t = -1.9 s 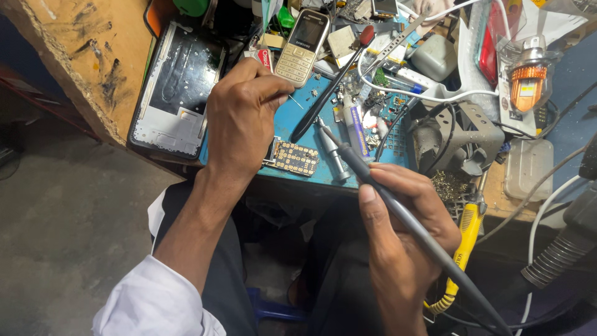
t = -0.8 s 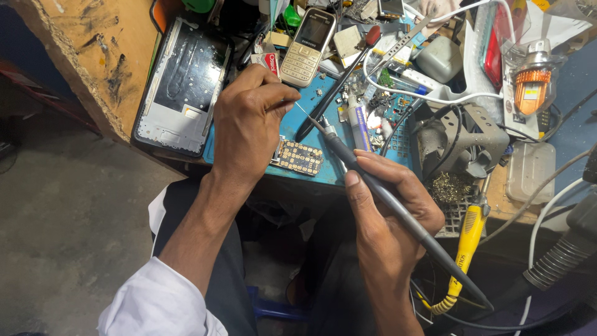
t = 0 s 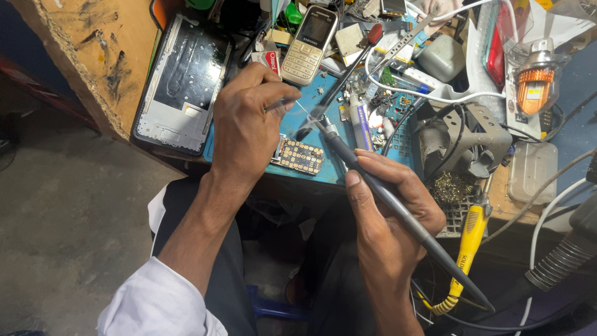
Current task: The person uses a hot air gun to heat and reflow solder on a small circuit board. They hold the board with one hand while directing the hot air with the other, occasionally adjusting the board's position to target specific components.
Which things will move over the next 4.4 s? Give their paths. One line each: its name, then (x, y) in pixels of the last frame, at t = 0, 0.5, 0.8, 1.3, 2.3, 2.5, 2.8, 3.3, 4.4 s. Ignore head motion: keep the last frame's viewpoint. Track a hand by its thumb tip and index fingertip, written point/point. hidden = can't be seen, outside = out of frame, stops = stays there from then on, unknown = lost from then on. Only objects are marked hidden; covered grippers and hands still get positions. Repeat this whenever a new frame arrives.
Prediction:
dark grey soldering iron: (400, 208) (410, 216) (417, 232) (422, 248) (411, 243) (411, 243) stops
thin solder wire: (300, 105) (299, 105) (297, 98) (296, 102) (299, 101) (299, 101) (299, 103) (289, 112) hidden
left hand: (293, 101)/(298, 92) (293, 103)/(298, 90) (292, 100)/(295, 75) (287, 99)/(282, 78) (287, 100)/(282, 81) (285, 100)/(280, 81) (287, 101)/(280, 82) (287, 109)/(279, 90) (303, 152)/(296, 121)
right hand: (353, 175)/(361, 160) (366, 184)/(378, 170) (381, 206)/(392, 191) (381, 219)/(392, 209) (372, 215)/(379, 204) (371, 216)/(379, 204) stops

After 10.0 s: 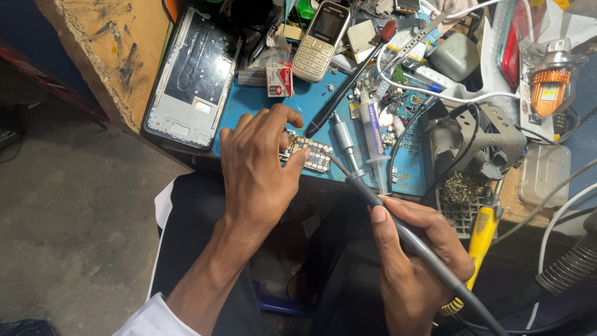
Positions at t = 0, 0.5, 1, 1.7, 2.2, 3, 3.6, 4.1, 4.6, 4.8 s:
dark grey soldering iron: (418, 245) (415, 246) (426, 247) (413, 247) (409, 248) (415, 247) (566, 264) (566, 254) (540, 250) (534, 251)
right hand: (381, 210)/(391, 203) (379, 212)/(390, 203) (388, 211)/(397, 206) (377, 215)/(388, 208) (374, 218)/(383, 210) (385, 216)/(395, 206) (558, 267)/(559, 261) (533, 224)/(550, 222) (493, 210)/(538, 208) (482, 223)/(532, 214)

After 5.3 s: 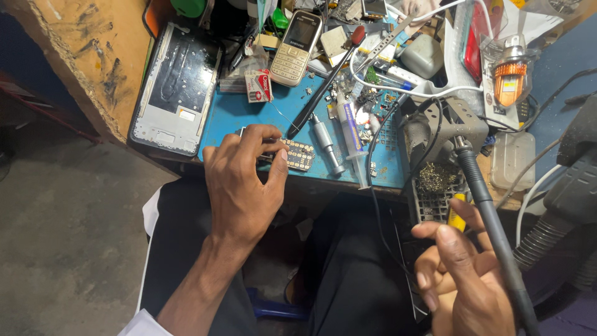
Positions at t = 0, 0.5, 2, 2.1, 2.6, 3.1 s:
left hand: (287, 152)/(279, 136) (242, 140)/(233, 123) (237, 144)/(218, 124) (237, 142)/(217, 122) (237, 142)/(217, 122) (259, 143)/(244, 125)
right hand: (448, 234)/(455, 205) (350, 233)/(344, 221) (296, 214)/(324, 164) stops

